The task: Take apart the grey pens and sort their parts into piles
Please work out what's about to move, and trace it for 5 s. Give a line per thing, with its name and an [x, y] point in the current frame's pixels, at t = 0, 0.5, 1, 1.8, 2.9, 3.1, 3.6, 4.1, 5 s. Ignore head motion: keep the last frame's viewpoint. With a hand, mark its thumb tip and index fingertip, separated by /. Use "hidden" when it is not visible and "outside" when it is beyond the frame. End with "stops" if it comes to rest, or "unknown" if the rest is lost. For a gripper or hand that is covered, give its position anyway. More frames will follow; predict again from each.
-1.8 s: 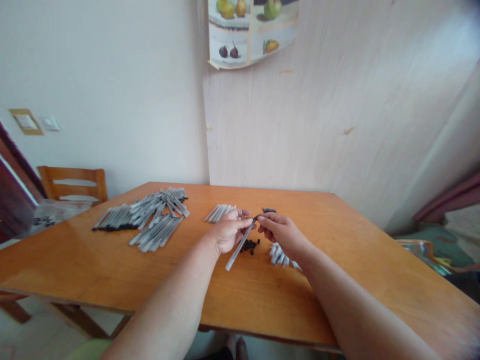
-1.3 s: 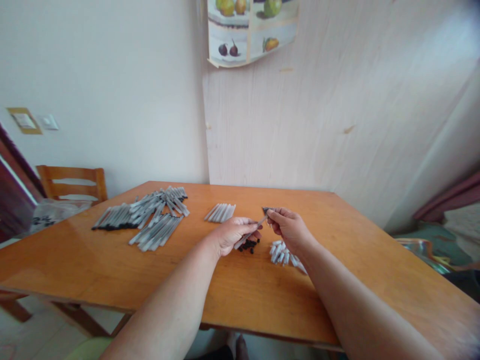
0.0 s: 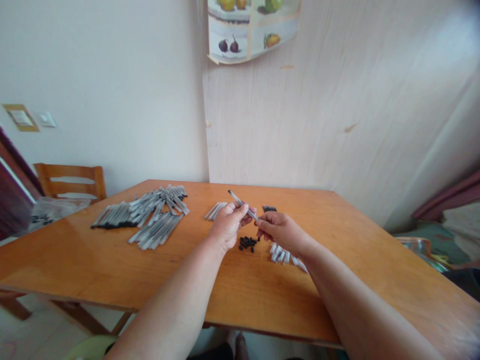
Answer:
grey pen barrel: [242, 204] [243, 206] [242, 206] [225, 203] [232, 206] [244, 208] [250, 207] [244, 205] [242, 207]
translucent pen cap: [256, 219] [258, 219] [259, 221] [290, 236] hidden hidden hidden hidden hidden
black pen tip: [229, 191] [228, 193] [226, 194] [211, 190] [224, 207] [244, 218] [259, 222] stops
left hand: [250, 205]/[247, 207] [250, 204]/[246, 207] [250, 203]/[246, 208] [233, 199]/[229, 205] [240, 207]/[239, 204] [246, 212]/[249, 204] [251, 215]/[250, 200] [253, 209]/[251, 213] [252, 209]/[249, 215]
right hand: [254, 222]/[258, 230] [258, 221]/[260, 229] [258, 222]/[260, 229] [290, 234]/[290, 236] [282, 219]/[279, 222] [266, 216]/[266, 223] [257, 219]/[259, 228] [261, 217]/[258, 228] [257, 223]/[260, 226]

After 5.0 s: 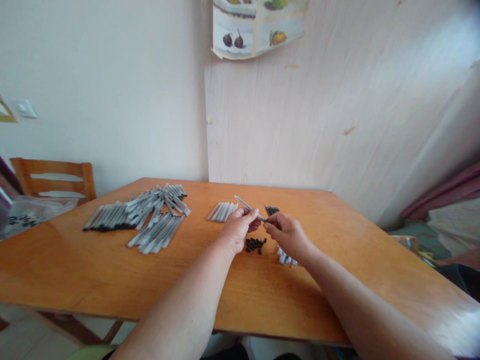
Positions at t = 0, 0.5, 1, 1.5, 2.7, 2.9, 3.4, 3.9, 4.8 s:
grey pen barrel: [248, 208] [248, 208] [247, 209] [247, 210] [247, 211] [244, 211] [239, 211] stops
black pen tip: [265, 221] [265, 221] [265, 222] [266, 223] [265, 224] [265, 224] [263, 234] [263, 237] [265, 239]
left hand: [260, 210]/[255, 216] [260, 210]/[255, 215] [260, 210]/[255, 216] [259, 210]/[255, 215] [259, 210]/[254, 217] [256, 208]/[251, 215] [248, 207]/[245, 213] [249, 206]/[245, 213] [252, 209]/[249, 214]
right hand: [265, 224]/[267, 227] [265, 224]/[267, 226] [264, 225]/[267, 227] [265, 223]/[267, 229] [265, 227]/[267, 228] [265, 228]/[267, 229] [266, 235]/[265, 238] [264, 238]/[264, 242] [268, 227]/[265, 232]

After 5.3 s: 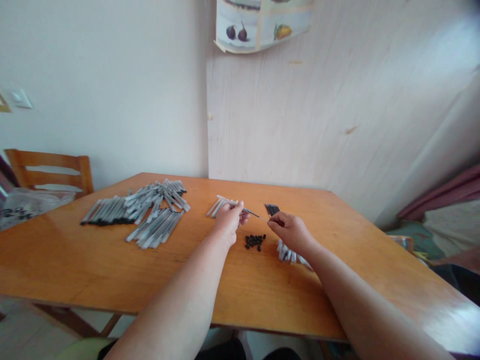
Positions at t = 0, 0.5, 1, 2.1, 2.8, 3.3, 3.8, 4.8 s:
grey pen barrel: [232, 203] [210, 200] [212, 198] hidden [214, 203] stops
black ink refill: [257, 216] [280, 204] [284, 212] [282, 215] [281, 214] [281, 214] [281, 214] hidden
left hand: [245, 201]/[243, 206] [224, 197]/[224, 201] [228, 203]/[225, 202] unknown
right hand: [270, 223]/[270, 227] [290, 213]/[291, 219] [292, 218]/[292, 223] [291, 218]/[291, 225] [291, 218]/[292, 225] [292, 217]/[291, 225] stops

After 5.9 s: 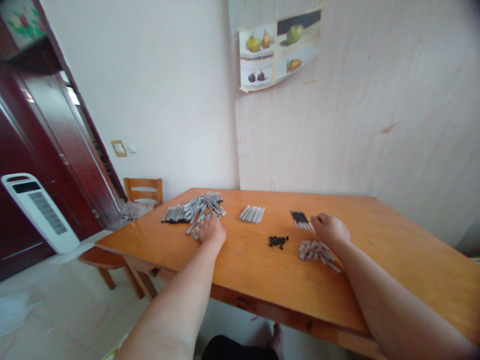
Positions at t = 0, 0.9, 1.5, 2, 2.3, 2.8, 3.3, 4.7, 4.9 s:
grey pen barrel: hidden hidden [258, 201] [275, 206] [276, 207] [271, 206] [260, 203] [263, 206] [266, 206]
translucent pen cap: hidden hidden [264, 215] [286, 221] [287, 223] [291, 225] [311, 227] [310, 238] hidden
black pen tip: hidden hidden [253, 186] [265, 194] [266, 195] [259, 195] [249, 192] [257, 210] [261, 211]
left hand: [218, 225]/[217, 221] [218, 226]/[217, 226] [262, 206]/[264, 205] [281, 210]/[279, 212] [278, 207]/[278, 207] [271, 202]/[270, 206] [265, 200]/[263, 205] [251, 195]/[266, 201] [263, 202]/[268, 202]
right hand: [313, 217]/[315, 226] [312, 216]/[312, 225] [301, 216]/[303, 226] [287, 222]/[288, 227] [286, 224]/[287, 230] [290, 224]/[292, 230] [310, 228]/[309, 229] [314, 238]/[315, 243] [312, 233]/[313, 237]

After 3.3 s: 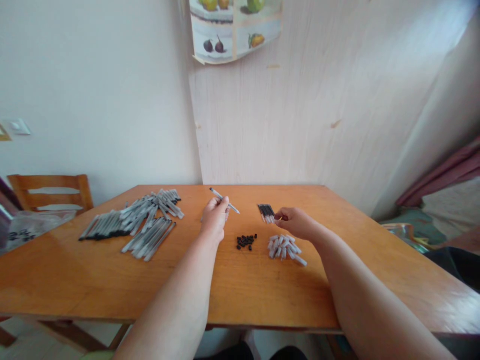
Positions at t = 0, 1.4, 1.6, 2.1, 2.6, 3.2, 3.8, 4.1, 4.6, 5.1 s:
grey pen barrel: [225, 201] [228, 205] [231, 205] [238, 202] [242, 203] [242, 204] stops
translucent pen cap: [278, 222] [278, 233] hidden hidden hidden hidden hidden hidden hidden hidden
black pen tip: [211, 189] [222, 210] [226, 211] [242, 220] [254, 219] stops
left hand: [230, 197]/[228, 204] [213, 193]/[232, 199] [228, 199]/[234, 199] [242, 208]/[240, 201] [247, 207]/[245, 204] [248, 207]/[245, 206] stops
right hand: [278, 223]/[276, 224] [281, 233]/[282, 238] [280, 228]/[280, 232] [258, 223]/[259, 228] [253, 221]/[254, 229] [256, 220]/[258, 227] stops

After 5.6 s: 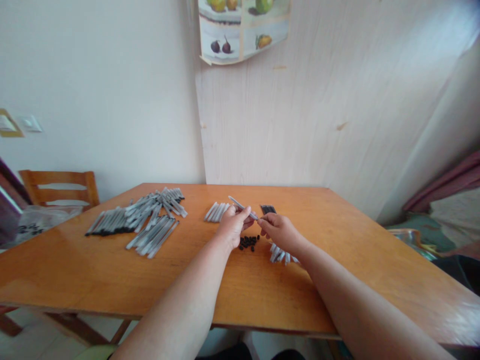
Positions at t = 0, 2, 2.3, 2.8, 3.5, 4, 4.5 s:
grey pen barrel: [243, 208] [232, 213] [233, 213] [235, 213] [235, 213] [228, 210] [212, 204]
black pen tip: [260, 221] [260, 221] [259, 236] [259, 238] stops
black ink refill: hidden [249, 217] [250, 216] [252, 217] [253, 219] [252, 216] [275, 206]
left hand: [252, 207]/[247, 211] [235, 207]/[235, 210] [234, 206]/[235, 210] [235, 205]/[236, 210] [237, 205]/[236, 209] [234, 204]/[234, 207] [220, 202]/[222, 205]
right hand: [258, 222]/[261, 228] [261, 224]/[261, 227] [263, 237]/[265, 239] [264, 244]/[266, 242] [263, 223]/[266, 231] [267, 221]/[269, 228] [285, 212]/[286, 219]

